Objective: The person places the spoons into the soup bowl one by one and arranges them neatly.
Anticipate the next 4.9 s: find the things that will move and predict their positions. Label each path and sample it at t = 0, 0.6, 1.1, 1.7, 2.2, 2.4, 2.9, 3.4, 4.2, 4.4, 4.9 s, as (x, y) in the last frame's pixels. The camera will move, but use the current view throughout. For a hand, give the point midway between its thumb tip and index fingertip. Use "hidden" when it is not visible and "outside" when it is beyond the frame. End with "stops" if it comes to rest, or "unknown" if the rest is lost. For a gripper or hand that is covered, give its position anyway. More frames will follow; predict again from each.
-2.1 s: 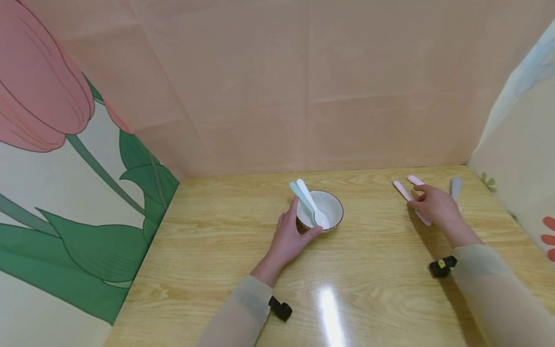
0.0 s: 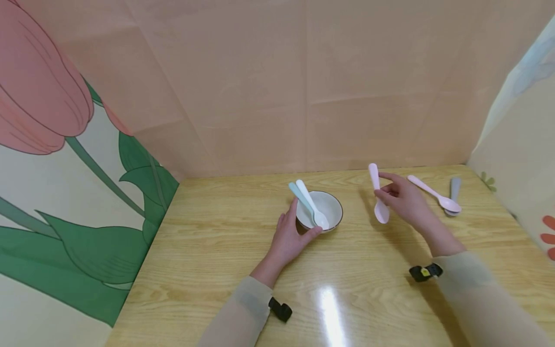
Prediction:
pink plastic spoon: (378, 193) (354, 191) (334, 190) (320, 196) (317, 199) (316, 201) stops
right hand: (386, 183) (362, 180) (343, 180) (329, 186) (326, 189) (327, 189) (328, 191) (329, 191) (356, 184) (364, 182) (391, 178)

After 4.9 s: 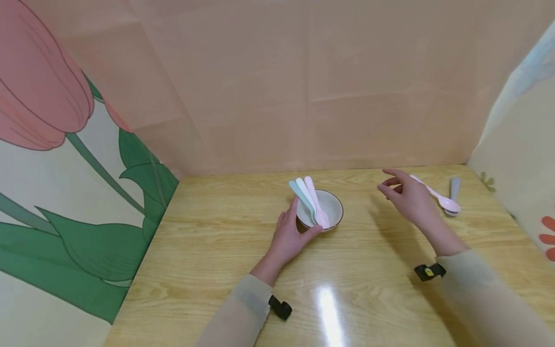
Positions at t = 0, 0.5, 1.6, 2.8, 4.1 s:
pink plastic spoon: (436, 194) (436, 194) (436, 194) (431, 198) (420, 205)
right hand: (391, 178) (409, 176) (441, 180) (442, 189) (431, 190)

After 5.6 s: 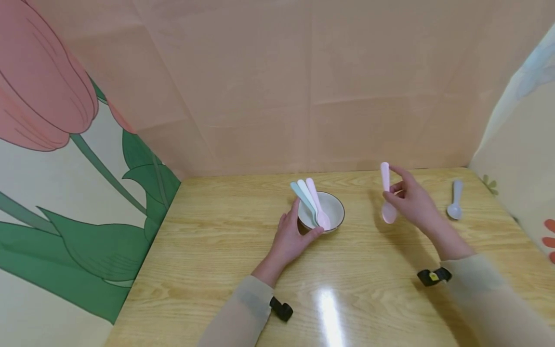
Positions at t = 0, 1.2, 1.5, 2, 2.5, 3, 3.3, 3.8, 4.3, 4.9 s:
pink plastic spoon: (387, 193) (340, 194) (332, 195) (325, 197) (323, 201) stops
right hand: (397, 179) (351, 180) (343, 181) (336, 184) (336, 186) (338, 189) (337, 190) (340, 190) (359, 187) (395, 184)

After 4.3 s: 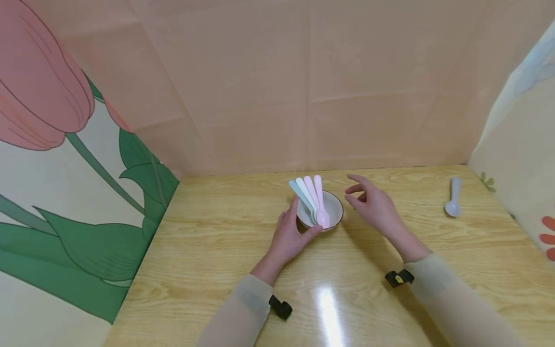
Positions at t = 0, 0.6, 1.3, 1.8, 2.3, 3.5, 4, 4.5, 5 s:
right hand: (358, 185) (393, 182) (442, 183) (469, 183) (485, 183) (476, 188) (473, 190) (472, 190) (466, 186)

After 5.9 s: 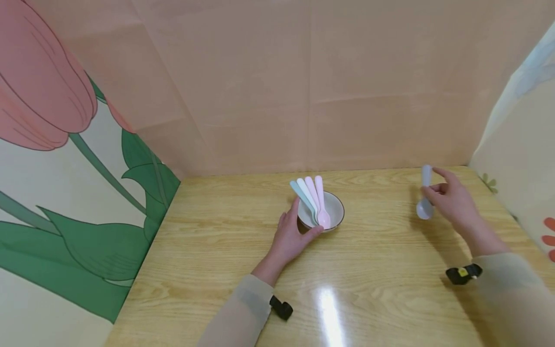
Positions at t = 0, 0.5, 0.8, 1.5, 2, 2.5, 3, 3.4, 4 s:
gray plastic spoon: (426, 193) (403, 192) (387, 193) (360, 194) (346, 195) (335, 195) (330, 198) (325, 201) (326, 202)
right hand: (439, 177) (417, 177) (400, 177) (374, 176) (359, 176) (346, 178) (341, 181) (341, 183) (339, 186)

